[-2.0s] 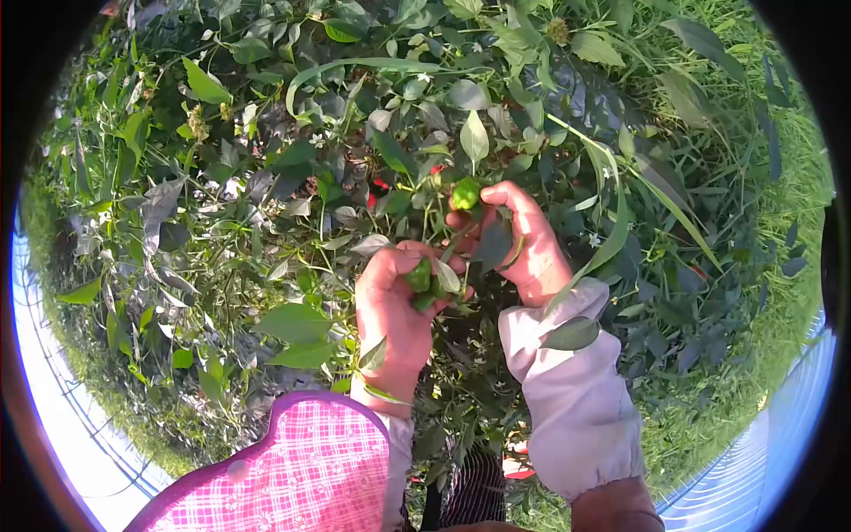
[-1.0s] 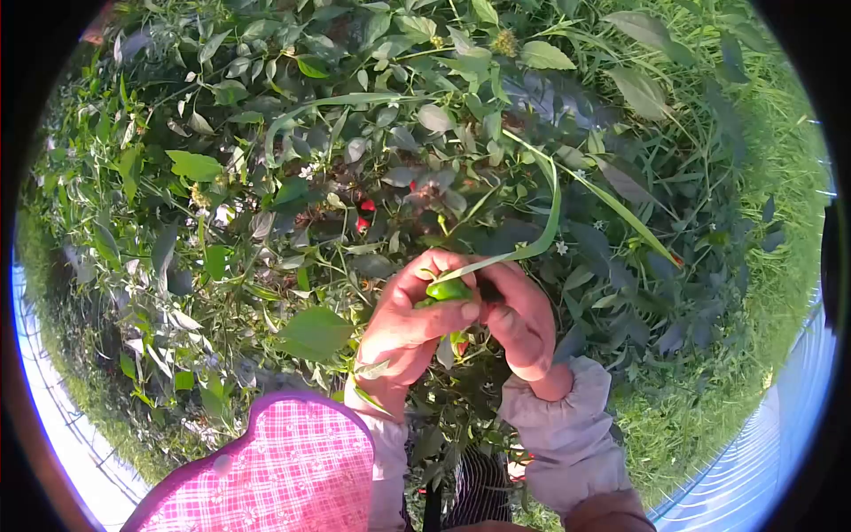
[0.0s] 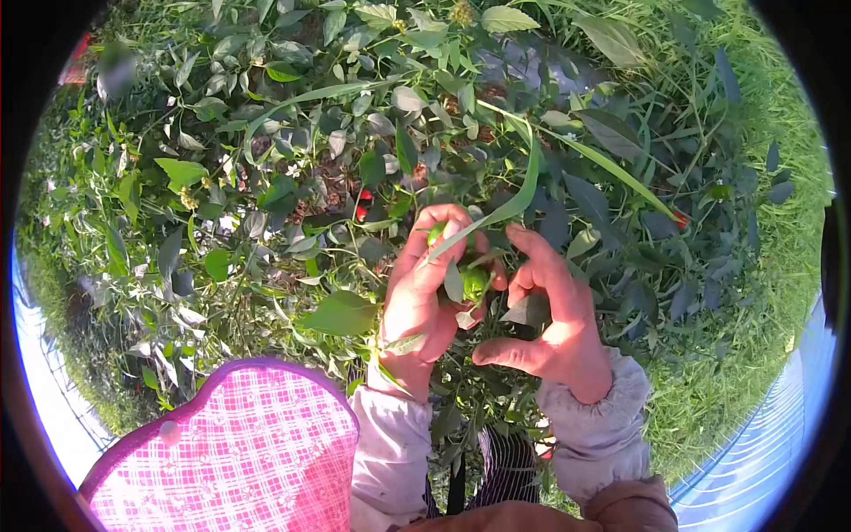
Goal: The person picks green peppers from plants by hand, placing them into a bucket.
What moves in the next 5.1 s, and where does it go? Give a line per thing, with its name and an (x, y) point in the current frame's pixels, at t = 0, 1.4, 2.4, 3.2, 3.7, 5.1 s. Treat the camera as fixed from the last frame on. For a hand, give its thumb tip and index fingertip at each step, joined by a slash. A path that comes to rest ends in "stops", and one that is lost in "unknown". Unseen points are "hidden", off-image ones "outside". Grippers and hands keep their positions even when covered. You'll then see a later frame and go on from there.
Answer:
bunch of green peppers: (465, 275) (481, 280) (474, 272) (441, 288) (465, 285) (490, 258)
left hand: (440, 232)/(460, 220) (484, 284)/(481, 242) (498, 315)/(494, 248) (455, 283)/(449, 240) (481, 291)/(475, 246) (524, 260)/(515, 248)
right hand: (476, 357)/(510, 237) (738, 224)/(739, 189) (494, 321)/(492, 292) (658, 281)/(654, 274) (644, 296)/(640, 276) (604, 152)/(608, 137)

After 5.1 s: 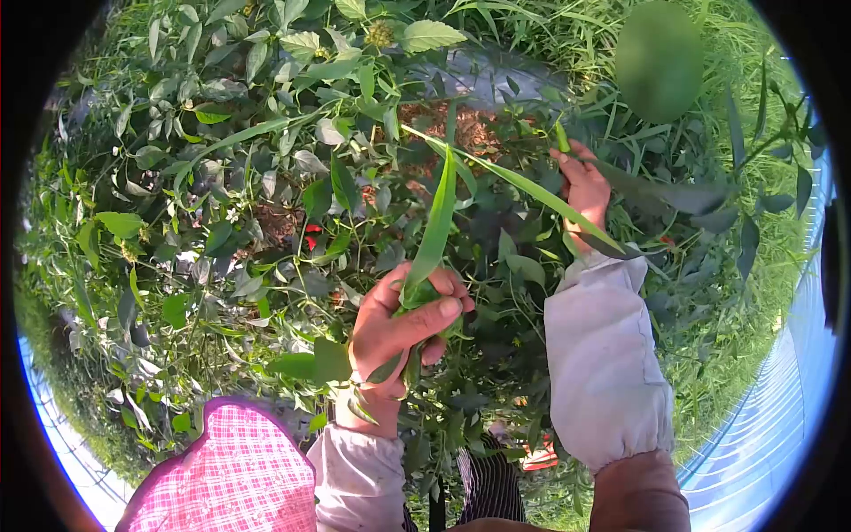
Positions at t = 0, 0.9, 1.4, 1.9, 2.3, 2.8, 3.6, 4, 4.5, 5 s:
bunch of green peppers: (418, 303) (352, 293) (229, 297) (244, 311) (255, 290) (224, 242) (312, 257) (470, 334) (484, 369) (497, 374)
left hand: (454, 303)/(445, 289) (374, 290)/(366, 258) (225, 310)/(233, 266) (241, 328)/(249, 281) (252, 298)/(259, 259) (226, 239)/(235, 218) (315, 252)/(314, 229) (480, 351)/(484, 327) (493, 388)/(494, 371) (511, 394)/(512, 374)
right hand: (559, 162)/(564, 144) (531, 37)/(522, 34) (240, 214)/(229, 189) (260, 220)/(246, 177) (386, 145)/(386, 150) (349, 193)/(341, 189) (587, 218)/(581, 204) (580, 232)/(579, 220) (491, 336)/(486, 313) (539, 334)/(531, 319)

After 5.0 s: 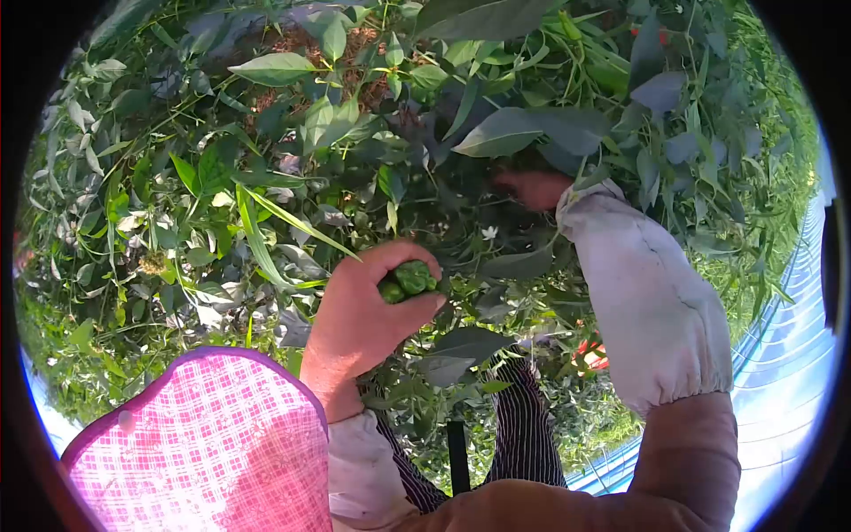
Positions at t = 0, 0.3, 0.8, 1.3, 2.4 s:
bunch of green peppers: (407, 281) (404, 282) (580, 448) (641, 405) hidden
orange-red plastic bucket: (593, 355) (593, 355) (593, 355) (593, 355) (606, 333)
left hand: (437, 303)/(431, 274) (458, 310)/(441, 274) (586, 472)/(575, 438) (651, 396)/(648, 392) (532, 454)/(518, 445)
right hand: (512, 201)/(499, 186) (510, 200)/(499, 183) (533, 437)/(541, 410) (545, 446)/(554, 419) (579, 357)/(568, 343)

